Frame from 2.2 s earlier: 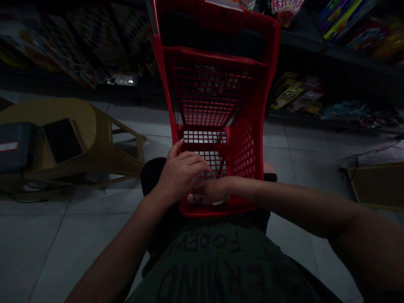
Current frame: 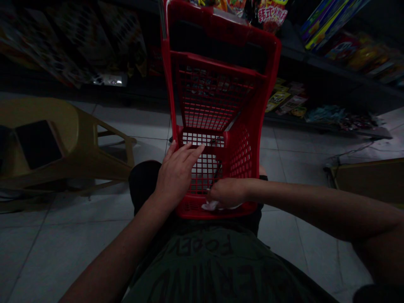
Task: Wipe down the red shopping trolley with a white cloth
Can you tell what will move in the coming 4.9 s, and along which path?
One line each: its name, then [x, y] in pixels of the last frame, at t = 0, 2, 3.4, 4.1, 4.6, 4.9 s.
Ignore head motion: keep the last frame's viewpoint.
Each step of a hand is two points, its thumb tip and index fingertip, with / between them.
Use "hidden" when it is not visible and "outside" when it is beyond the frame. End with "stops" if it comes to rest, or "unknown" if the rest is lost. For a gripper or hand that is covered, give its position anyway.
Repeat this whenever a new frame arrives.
white cloth: [211, 205] [242, 128] [233, 115] [249, 142] [245, 143] [253, 138]
red shopping trolley: [215, 126] [219, 147] [216, 154] [227, 151] [226, 153] [228, 151]
left hand: [190, 161]/[203, 146] [194, 170]/[204, 170] [212, 164]/[223, 146] [209, 164]/[232, 146] [169, 168]/[155, 140] [180, 167]/[158, 140]
right hand: [216, 207]/[212, 205] [236, 126]/[235, 122] [231, 94]/[224, 91] [243, 171]/[235, 148] [245, 166]/[235, 151] [252, 161]/[243, 148]

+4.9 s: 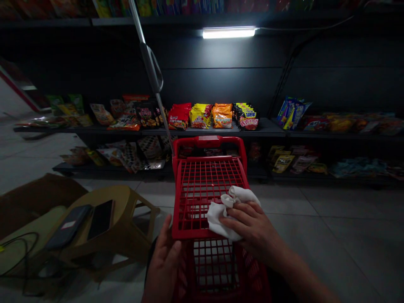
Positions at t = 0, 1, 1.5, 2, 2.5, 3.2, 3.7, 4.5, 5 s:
white cloth: [229, 211] [242, 115] [264, 80] [234, 108] [225, 112] [209, 107] [199, 97] [224, 92] [220, 89]
red shopping trolley: [212, 222] [210, 211] [211, 193] [210, 185] [210, 181] [211, 183] [210, 183] [210, 183] [208, 177]
left hand: [177, 235]/[169, 215] [170, 132]/[178, 138] [172, 108]/[182, 115] [176, 112]/[178, 111] [187, 148]/[176, 136] [189, 151]/[178, 136] stops
right hand: [232, 232]/[220, 220] [234, 134]/[241, 121] [262, 97]/[269, 87] [238, 117]/[236, 110] [217, 125]/[212, 116] [207, 121]/[203, 112] [201, 112]/[194, 100] [223, 107]/[217, 95] [220, 107]/[215, 93]

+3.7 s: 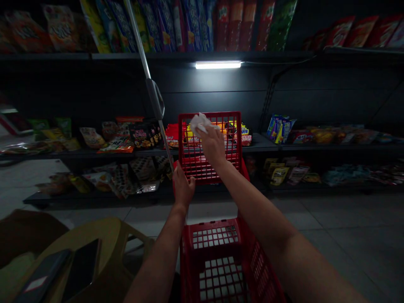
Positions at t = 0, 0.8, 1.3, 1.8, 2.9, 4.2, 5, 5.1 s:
white cloth: [200, 124] [224, 118] [220, 116] [211, 122] [225, 150] [220, 167] [199, 176] [190, 175]
left hand: [192, 177]/[178, 162] [194, 177]/[178, 163] [192, 177]/[177, 163] [189, 177]/[177, 164] [190, 178]/[177, 164] [185, 180]/[177, 165] [181, 176]/[176, 165] [181, 176]/[176, 165]
right hand: [203, 137]/[195, 127] [224, 132]/[217, 121] [222, 133]/[216, 120] [221, 134]/[212, 126] [228, 160]/[221, 153] [220, 174]/[216, 173] [195, 188]/[189, 184] [187, 189]/[179, 186]

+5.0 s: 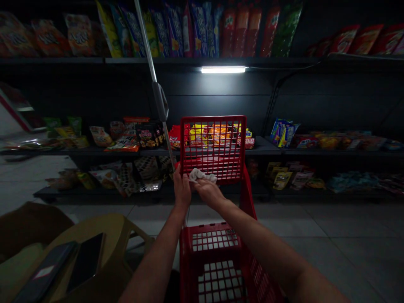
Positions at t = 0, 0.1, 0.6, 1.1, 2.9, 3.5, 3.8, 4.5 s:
white cloth: [201, 176] [193, 174] [214, 181] [216, 185] [246, 156] [214, 123] [187, 121] [225, 138]
red shopping trolley: [216, 212] [216, 212] [218, 211] [217, 211] [217, 209] [215, 204] [216, 204] [216, 196]
right hand: [197, 188]/[191, 183] [189, 188]/[182, 185] [216, 189]/[211, 182] [223, 190]/[217, 186] [248, 154]/[246, 155] [218, 128]/[216, 113] [196, 132]/[185, 114] [232, 136]/[227, 121]

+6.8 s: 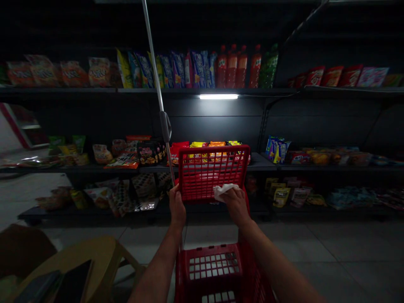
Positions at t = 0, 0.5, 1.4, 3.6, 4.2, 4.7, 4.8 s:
white cloth: [224, 191] [205, 194] [288, 191] hidden [218, 233] [218, 258] [218, 261]
red shopping trolley: [215, 227] [217, 228] [221, 251] [220, 276] [222, 281] [225, 284] [226, 286]
left hand: [177, 191]/[180, 185] [180, 192]/[183, 186] [176, 197]/[183, 197] outside/[228, 300] outside outside outside
right hand: [221, 197]/[216, 192] [202, 205]/[194, 200] [287, 193]/[290, 185] unknown

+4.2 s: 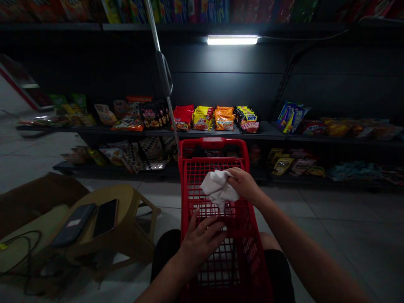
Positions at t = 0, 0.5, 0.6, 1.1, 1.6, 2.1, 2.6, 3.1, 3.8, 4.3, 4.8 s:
white cloth: [218, 187] [217, 205] [216, 206] [217, 206] [223, 196] [216, 192] [183, 171] [203, 161] [221, 160] [223, 152] [203, 168]
left hand: [217, 240]/[228, 235] [214, 248]/[219, 249] [218, 258]/[221, 261] [198, 232]/[208, 228] [187, 226]/[184, 215] [189, 215]/[183, 202] [188, 214]/[184, 201] [188, 214]/[184, 201] [186, 217]/[181, 204] stops
right hand: [228, 183]/[221, 181] [231, 238]/[218, 221] [232, 238]/[219, 223] [229, 239]/[220, 225] [230, 210]/[223, 196] [224, 200]/[219, 197] [191, 176]/[187, 175] [212, 163]/[209, 163] [224, 160]/[222, 159] [227, 150]/[224, 148] [191, 175]/[187, 173]

